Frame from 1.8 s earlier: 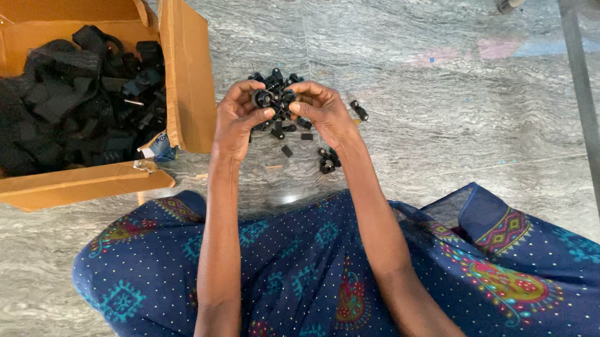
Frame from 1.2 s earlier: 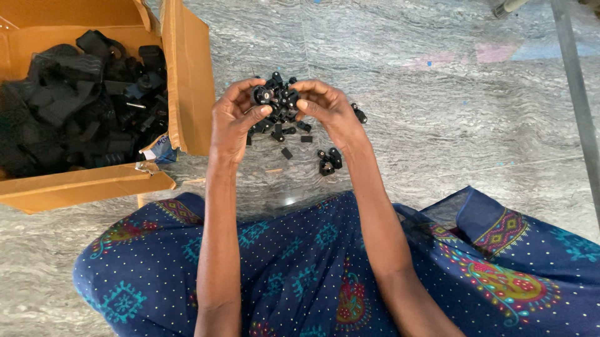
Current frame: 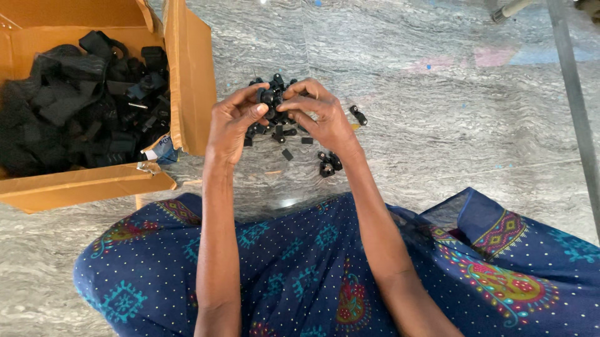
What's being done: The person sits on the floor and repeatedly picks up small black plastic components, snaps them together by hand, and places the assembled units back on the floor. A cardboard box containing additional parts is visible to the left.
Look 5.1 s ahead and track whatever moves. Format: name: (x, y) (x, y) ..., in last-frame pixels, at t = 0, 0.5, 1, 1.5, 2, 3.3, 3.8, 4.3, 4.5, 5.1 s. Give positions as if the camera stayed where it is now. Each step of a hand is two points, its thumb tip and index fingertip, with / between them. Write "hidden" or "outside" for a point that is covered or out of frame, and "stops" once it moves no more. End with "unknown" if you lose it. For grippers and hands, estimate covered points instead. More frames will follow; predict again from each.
round black plastic component: (265, 97) (262, 98) (266, 99) (267, 99) (262, 98) (270, 99) (249, 93) (264, 98) (272, 100) (266, 98)
black plastic component with metal insert: (279, 99) (289, 104) (286, 104) (284, 103) (290, 102) (291, 103) (310, 92) (301, 103) (294, 106) (299, 103)
left hand: (267, 107)/(265, 87) (263, 108)/(262, 85) (270, 117)/(262, 83) (273, 114)/(264, 87) (270, 113)/(260, 85) (275, 114)/(267, 87) (256, 107)/(246, 82) (270, 115)/(262, 86) stops
right hand: (289, 118)/(280, 108) (296, 111)/(291, 96) (292, 108)/(297, 99) (287, 107)/(283, 92) (289, 110)/(290, 97) (289, 111)/(287, 97) (308, 98)/(306, 88) (298, 110)/(297, 99) (292, 113)/(291, 102) (296, 110)/(296, 99)

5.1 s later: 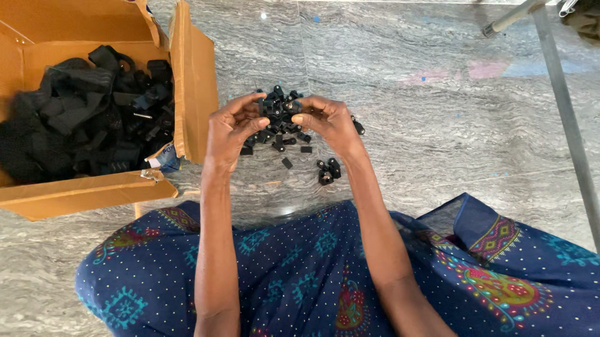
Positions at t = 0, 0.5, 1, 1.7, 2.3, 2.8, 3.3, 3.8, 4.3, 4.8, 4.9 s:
round black plastic component: (264, 108) (266, 108) (275, 112) (269, 108) (258, 102) (254, 101) (255, 103) (277, 110) (281, 111) stops
black plastic component with metal insert: (294, 108) (297, 106) (290, 111) (289, 110) (292, 108) (274, 169) (269, 175) stops
black plastic component with metal insert: (322, 165) (322, 165) (322, 165) (322, 165) (322, 165) (322, 165) (321, 163) (321, 162) (307, 137) (304, 118) (306, 111)
left hand: (269, 123)/(263, 95) (271, 123)/(265, 96) (279, 127)/(273, 99) (272, 122)/(266, 95) (263, 116)/(255, 91) (260, 115)/(252, 90) (261, 115)/(254, 92) (281, 124)/(276, 100) (284, 126)/(280, 102) stops
right hand: (293, 119)/(292, 109) (295, 117)/(295, 106) (290, 123)/(288, 111) (289, 122)/(288, 107) (292, 120)/(294, 108) (276, 178)/(278, 166) (303, 140)/(304, 138) (319, 165)/(324, 153) (315, 139)/(312, 133) (314, 115)/(312, 102) (317, 111)/(314, 92)

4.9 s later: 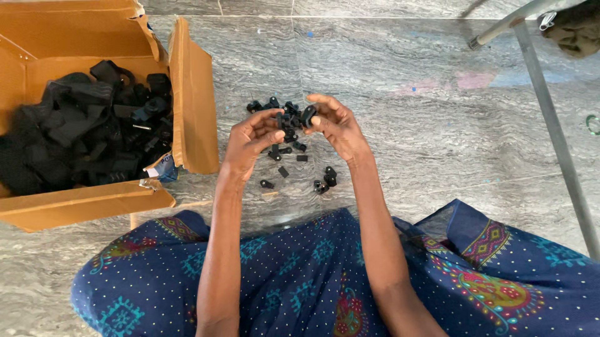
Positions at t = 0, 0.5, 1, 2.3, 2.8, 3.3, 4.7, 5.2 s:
round black plastic component: (281, 121) (274, 116) (270, 114) (264, 111) (272, 113) (269, 116) (277, 120) (280, 120)
black plastic component with metal insert: (308, 115) (294, 115) (294, 117) (284, 116) (281, 117) (307, 176) (314, 189) (314, 189)
black plastic component with metal insert: (320, 186) (320, 186) (320, 186) (320, 186) (320, 186) (320, 186) (304, 128) (302, 129)
left hand: (282, 135)/(280, 113) (278, 129)/(275, 107) (275, 127)/(270, 104) (268, 124)/(261, 98) (276, 125)/(270, 100) (275, 129)/(266, 105) (281, 132)/(276, 108) (284, 133)/(278, 109)
right hand: (314, 121)/(311, 103) (302, 121)/(308, 117) (301, 124)/(300, 110) (288, 124)/(290, 114) (284, 127)/(286, 117) (307, 180)/(308, 172) (309, 133)/(303, 122) (305, 136)/(301, 120)

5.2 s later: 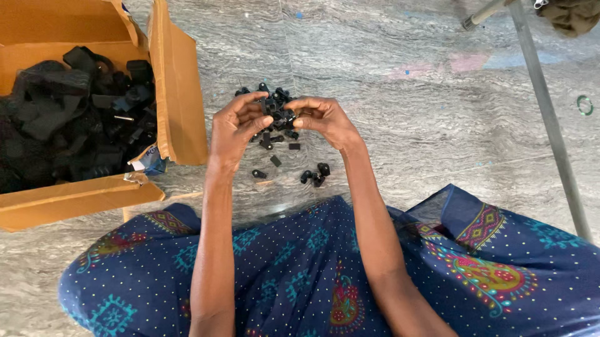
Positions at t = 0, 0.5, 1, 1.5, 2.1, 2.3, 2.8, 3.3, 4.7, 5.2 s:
round black plastic component: (267, 107) (265, 106) (270, 109) (270, 109) (262, 108) (270, 110) (267, 115) (274, 117) (280, 119) (280, 118)
black plastic component with metal insert: (291, 116) (288, 117) (290, 108) (287, 107) (289, 104) (282, 108) (323, 149) (306, 161) stops
black plastic component with metal insert: (323, 168) (323, 168) (323, 168) (323, 168) (323, 168) (323, 168) (323, 168) (323, 170) (283, 130) (279, 126)
left hand: (273, 120)/(265, 95) (271, 119)/(263, 94) (275, 124)/(268, 100) (275, 124)/(268, 100) (269, 121)/(260, 97) (274, 124)/(267, 100) (273, 127)/(267, 105) (280, 130)/(275, 108) (285, 135)/(280, 112) (284, 132)/(279, 109)
right hand: (294, 123)/(290, 106) (293, 120)/(283, 108) (294, 112)/(287, 97) (290, 118)/(291, 101) (291, 115)/(292, 99) (283, 117)/(284, 101) (319, 155)/(318, 144) (323, 179)/(331, 172) (302, 129)/(302, 112) (296, 128)/(297, 112)

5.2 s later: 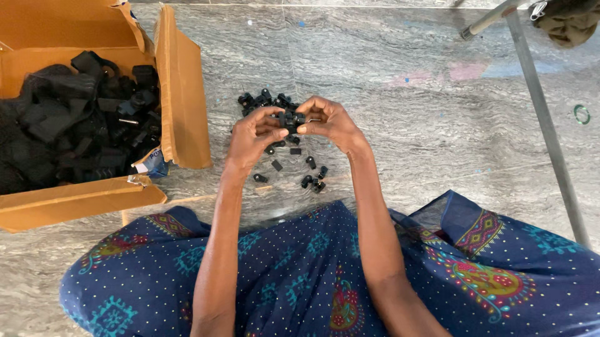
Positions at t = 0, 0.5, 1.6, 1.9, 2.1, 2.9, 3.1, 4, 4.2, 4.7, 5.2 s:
black plastic component with metal insert: (261, 178) (261, 178) (262, 178) (292, 183) stops
black plastic component with metal insert: (298, 119) (296, 122) (294, 151) hidden hidden hidden hidden hidden hidden hidden hidden
rectangular black plastic piece: (277, 165) (277, 165) (277, 165) (276, 164) (276, 163) (286, 178) stops
rectangular black plastic piece: (295, 151) (295, 151) (295, 151) (295, 151) (292, 147) (299, 165) stops
rounded black plastic component with eyelet: (268, 146) (268, 146) (268, 146) (268, 146) (268, 146) (268, 146) (268, 138) (266, 108) (259, 117) (251, 128) (259, 123)
small black plastic component: (293, 139) (293, 139) (293, 139) (293, 139) (293, 139) (293, 139) (288, 134) (288, 102) (286, 110) (290, 115) (282, 117)
left hand: (287, 134)/(283, 112) (283, 133)/(280, 112) (259, 181)/(253, 169) (286, 183)/(284, 177) (277, 166)/(275, 161) (281, 165)/(281, 163) (267, 150)/(269, 139) (271, 120)/(272, 101) (272, 125)/(273, 100) (261, 121)/(272, 102) (272, 125)/(265, 102)
right hand: (299, 130)/(300, 115) (299, 132)/(298, 118) (293, 155)/(289, 153) (300, 148)/(298, 145) (300, 151)/(301, 144) (296, 153)/(294, 151) (294, 141)/(288, 134) (296, 111)/(290, 91) (297, 112)/(294, 95) (306, 106)/(307, 95) (296, 107)/(298, 105)

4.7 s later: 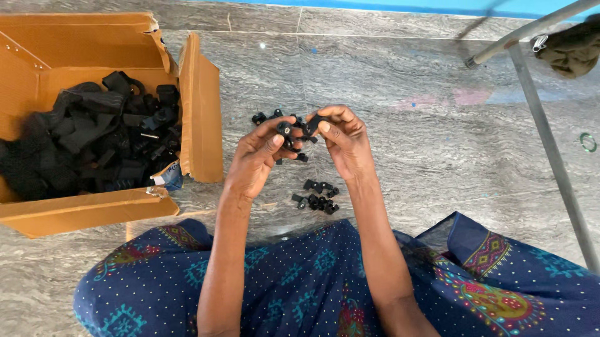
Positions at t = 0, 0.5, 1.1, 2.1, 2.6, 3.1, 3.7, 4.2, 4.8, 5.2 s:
small black plastic component: (314, 124) (302, 128) (303, 121) (293, 124) (297, 128) (303, 125) (301, 127) (303, 125) (306, 124) (302, 127)
left hand: (280, 136)/(290, 120) (289, 141)/(284, 120) (290, 141)/(281, 121) (287, 138)/(277, 118) (291, 140)/(283, 118) (288, 140)/(280, 119) (293, 144)/(286, 117) (290, 141)/(281, 116) stops
right hand: (322, 124)/(323, 114) (313, 125)/(314, 123) (313, 126)/(314, 115) (298, 140)/(301, 118) (303, 138)/(302, 122) (309, 136)/(308, 121) (307, 135)/(304, 120) (310, 133)/(309, 120) (311, 130)/(308, 118) (309, 135)/(307, 122)

